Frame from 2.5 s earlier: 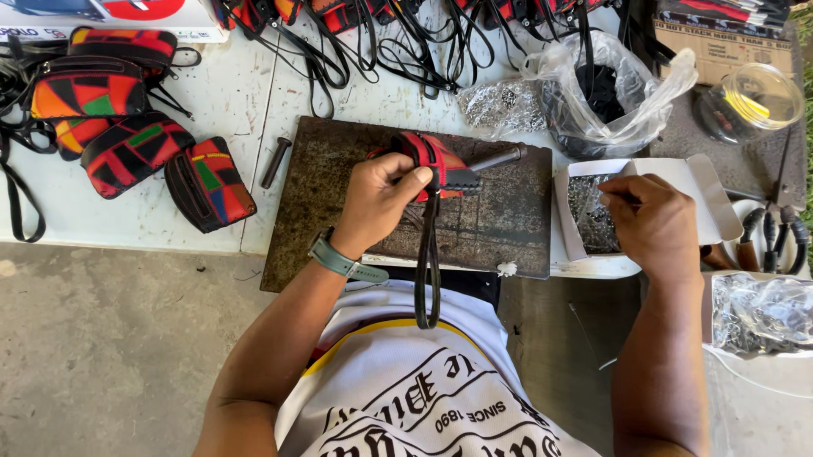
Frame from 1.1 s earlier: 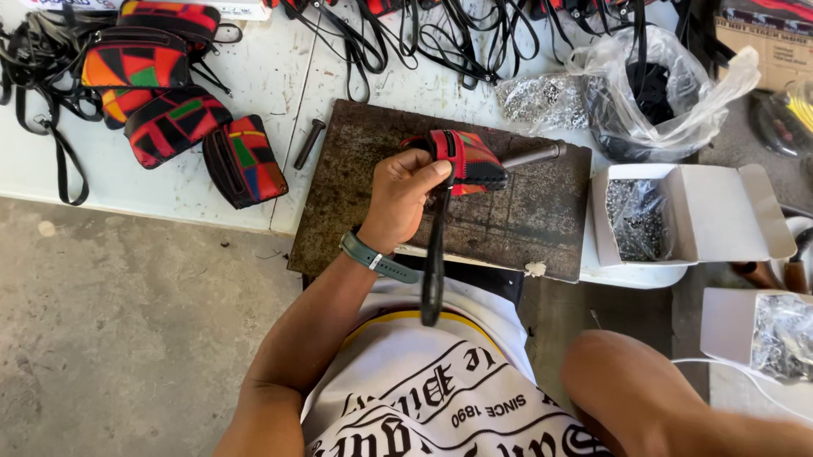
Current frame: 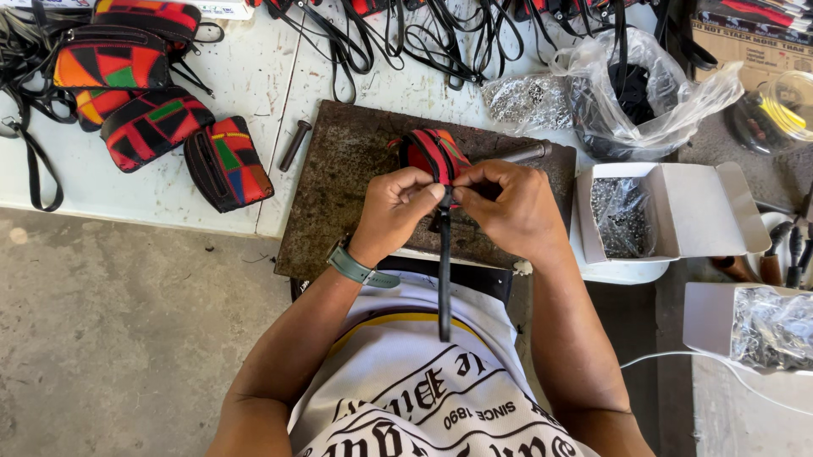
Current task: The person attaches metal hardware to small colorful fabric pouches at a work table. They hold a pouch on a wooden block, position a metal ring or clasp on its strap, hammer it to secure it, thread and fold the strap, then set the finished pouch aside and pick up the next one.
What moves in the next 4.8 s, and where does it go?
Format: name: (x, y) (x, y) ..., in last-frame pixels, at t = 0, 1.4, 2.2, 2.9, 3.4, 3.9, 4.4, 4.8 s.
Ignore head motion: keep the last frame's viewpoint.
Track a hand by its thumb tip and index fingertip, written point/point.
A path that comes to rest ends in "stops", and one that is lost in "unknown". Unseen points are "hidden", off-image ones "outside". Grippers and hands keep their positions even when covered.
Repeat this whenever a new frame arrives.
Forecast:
colorful patterned pouch with black wrist strap: (434, 159) (438, 160) (422, 147) (430, 166) (432, 158) stops
left hand: (439, 189)/(436, 195) (448, 191)/(448, 194) (452, 208)/(447, 204) (393, 154)/(399, 155) (426, 170)/(420, 174) (425, 166)/(426, 156) (424, 173)/(424, 168) (432, 174)/(434, 167)
right hand: (461, 193)/(465, 183) (465, 199)/(487, 178) (466, 204)/(478, 156) (460, 196)/(487, 169) (452, 167)/(472, 147) (457, 165)/(460, 149) (455, 179)/(446, 179) (458, 187)/(449, 179)

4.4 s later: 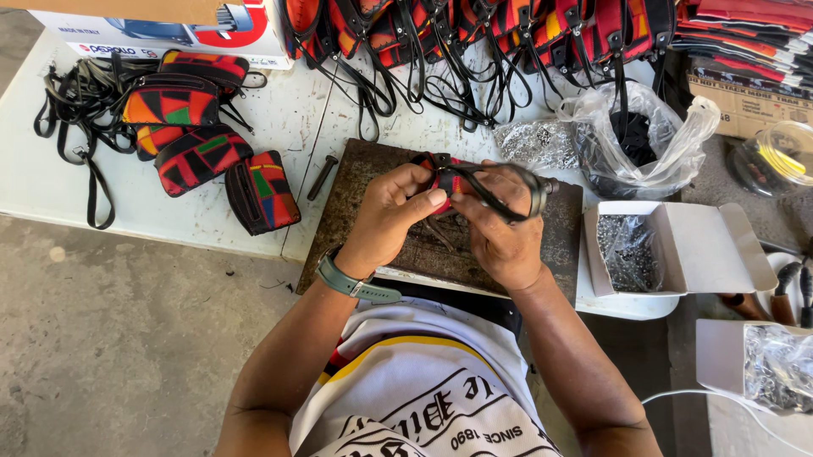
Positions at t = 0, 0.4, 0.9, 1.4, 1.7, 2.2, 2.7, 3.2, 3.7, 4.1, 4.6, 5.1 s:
colorful patterned pouch with black wrist strap: (447, 184) (448, 182) (440, 187) (437, 211) (437, 215) (438, 211) (423, 207) (429, 210) (436, 222) (446, 205) (435, 205) (456, 239)
left hand: (437, 196)/(437, 192) (443, 198)/(445, 192) (408, 182)/(399, 191) (424, 191)/(427, 189) (425, 199)/(427, 200) (423, 193)/(427, 192) (403, 198)/(413, 188) (414, 202)/(412, 206) (431, 211)/(429, 212) (444, 211)/(442, 205) (455, 229)/(454, 217) (449, 250)/(446, 243)
right hand: (463, 202)/(456, 200) (466, 209)/(458, 201) (540, 207)/(543, 199) (626, 250)/(627, 246) (627, 244)/(630, 249) (613, 229)/(611, 213) (431, 246)/(424, 186) (447, 240)/(444, 234) (452, 226)/(478, 195) (465, 220)/(504, 202) (465, 224)/(504, 193) (455, 243)/(484, 197)

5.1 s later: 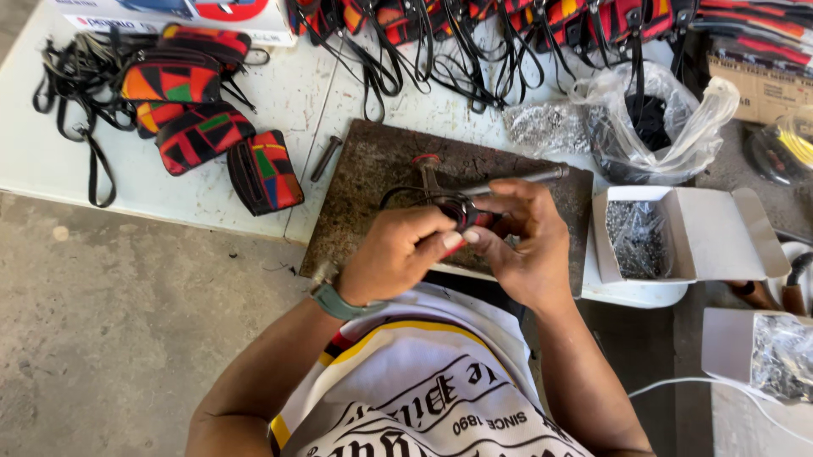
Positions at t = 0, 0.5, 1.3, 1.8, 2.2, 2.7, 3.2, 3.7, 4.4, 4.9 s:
colorful patterned pouch with black wrist strap: (465, 226) (456, 239) (349, 328) (302, 299) (303, 293) (315, 288) (317, 304) (312, 322) (314, 304) (309, 306)
metal claw hammer with red face: (483, 188) (483, 188) (483, 188) (483, 188) (483, 188) (483, 188) (454, 147) (606, 158) (462, 188) (464, 206)
bolt-shaped metal punch: (325, 159) (325, 159) (316, 151) (259, 179) (266, 244) (295, 260) (304, 280) (294, 300) (285, 270) (295, 291)
left hand: (457, 237)/(454, 230) (446, 222)/(437, 228) (317, 164)/(307, 162) (285, 188)/(282, 180) (293, 254)/(290, 244) (315, 273)/(313, 258) (318, 285)/(316, 271) (310, 304)/(311, 289) (310, 279)/(310, 271) (324, 302)/(317, 292)
right hand: (464, 230)/(495, 183) (463, 257)/(489, 195) (373, 367)/(374, 322) (330, 323)/(323, 291) (333, 318)/(324, 291) (349, 310)/(345, 282) (435, 192)/(450, 180) (458, 234)/(476, 206) (435, 244)/(443, 204) (379, 278)/(385, 251)

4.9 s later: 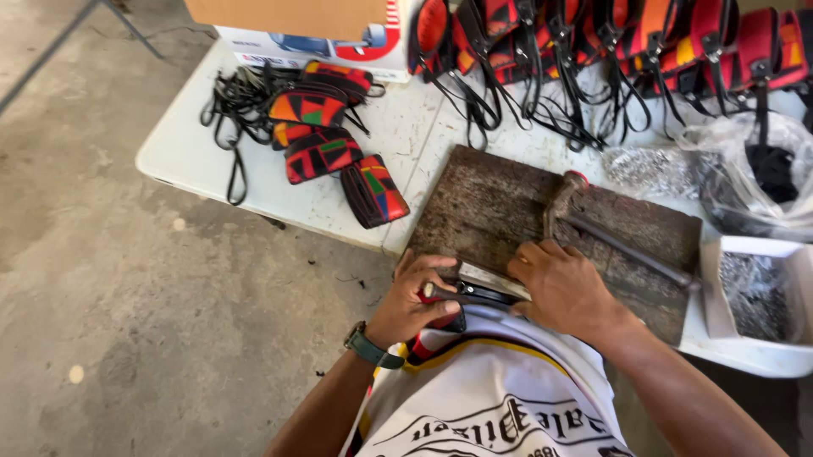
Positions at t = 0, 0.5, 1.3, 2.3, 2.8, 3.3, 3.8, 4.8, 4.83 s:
colorful patterned pouch with black wrist strap: (442, 311) (431, 319) (444, 311) (447, 322) (422, 302) (433, 306) stops
metal claw hammer with red face: (597, 231) (597, 231) (597, 231) (597, 231) (597, 231) (597, 231) (597, 231) (614, 199) (631, 198)
bolt-shaped metal punch: (443, 293) (429, 308) (438, 294) (418, 285) (361, 273) (418, 262) (412, 282) (427, 293) (427, 289)
left hand: (457, 309)/(450, 299) (454, 320)/(453, 308) (461, 305)/(458, 288) (435, 297)/(434, 288) (387, 288)/(383, 285) (438, 272)/(435, 265) (427, 292)/(425, 283) (428, 301)/(430, 288) (428, 301)/(430, 288)
right hand: (514, 293)/(522, 269) (438, 299)/(442, 275) (513, 292)/(509, 283) (456, 342)/(469, 308) (447, 333)/(436, 308) (439, 334)/(425, 306) (435, 333)/(419, 305) (592, 211)/(606, 211) (593, 203)/(611, 205)

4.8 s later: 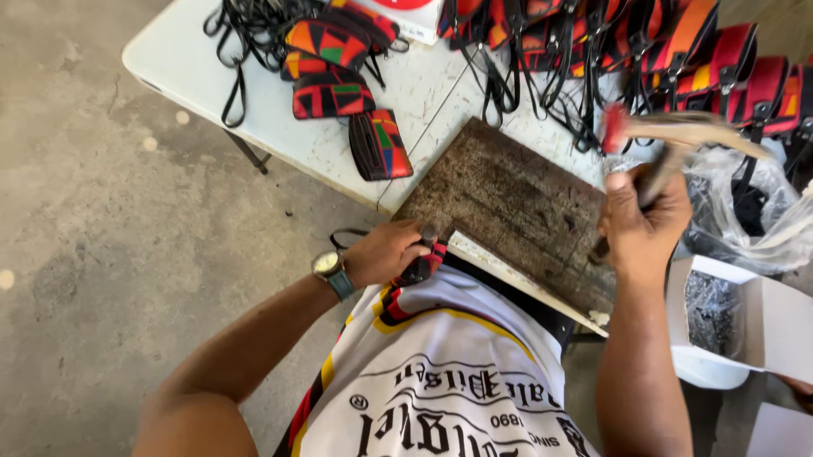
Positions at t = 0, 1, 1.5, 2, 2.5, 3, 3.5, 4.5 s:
colorful patterned pouch with black wrist strap: (423, 261) (428, 253) (425, 240) (425, 236) (558, 170) (571, 211) (562, 101) outside
metal claw hammer with red face: (663, 165) (561, 187) (547, 227) stops
bolt-shaped metal punch: (428, 235) (423, 233) (412, 222) (416, 197) (431, 120) (402, 103) stops
left hand: (421, 251)/(425, 239) (427, 249)/(432, 239) (419, 232)/(422, 224) (426, 203)/(425, 200) (415, 121)/(418, 118) (535, 214)/(561, 188) (529, 117)/(533, 111) (481, 144)/(477, 148)
right hand: (611, 176)/(626, 183) (573, 218)/(585, 196) (536, 232)/(534, 210) (432, 279)/(423, 264) (587, 198)/(589, 187) (539, 202)/(518, 196) (608, 206)/(591, 180) outside

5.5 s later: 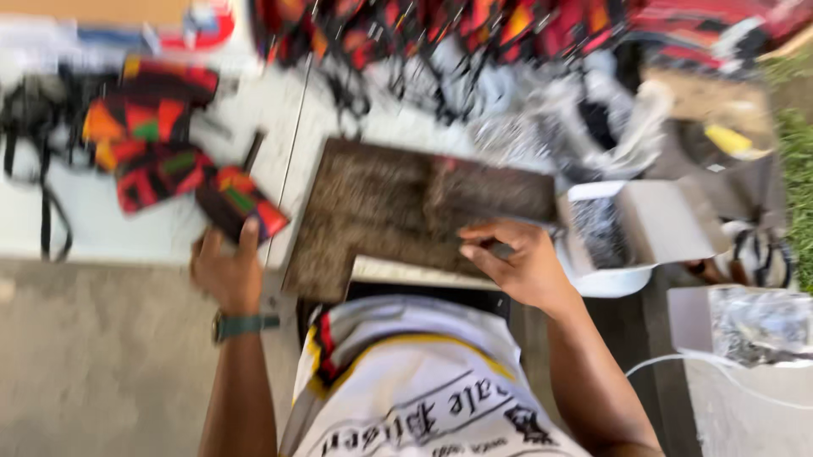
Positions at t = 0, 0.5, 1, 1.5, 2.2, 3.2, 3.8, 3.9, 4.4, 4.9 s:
colorful patterned zip pouch with green and blue patch: (241, 206) (328, 183) (389, 193) (413, 196) (392, 199) (425, 192) (416, 193) (415, 196) (415, 194) (423, 202)
left hand: (255, 221)/(228, 226) (329, 205)/(320, 159) (399, 174)/(392, 155) (425, 169)/(411, 153) (402, 174)/(396, 162) (436, 153)/(421, 138) (431, 166)/(417, 150) (429, 169)/(417, 152) (430, 183)/(419, 155) (437, 188)/(428, 163)
right hand: (475, 240)/(475, 225) (601, 133)/(606, 123) (586, 123)/(591, 118) (513, 128)/(517, 128) (510, 113)/(514, 109) (452, 181)/(471, 171) (441, 197)/(459, 180) (436, 195)/(455, 182) (440, 191)/(456, 181) (454, 187)/(454, 167)

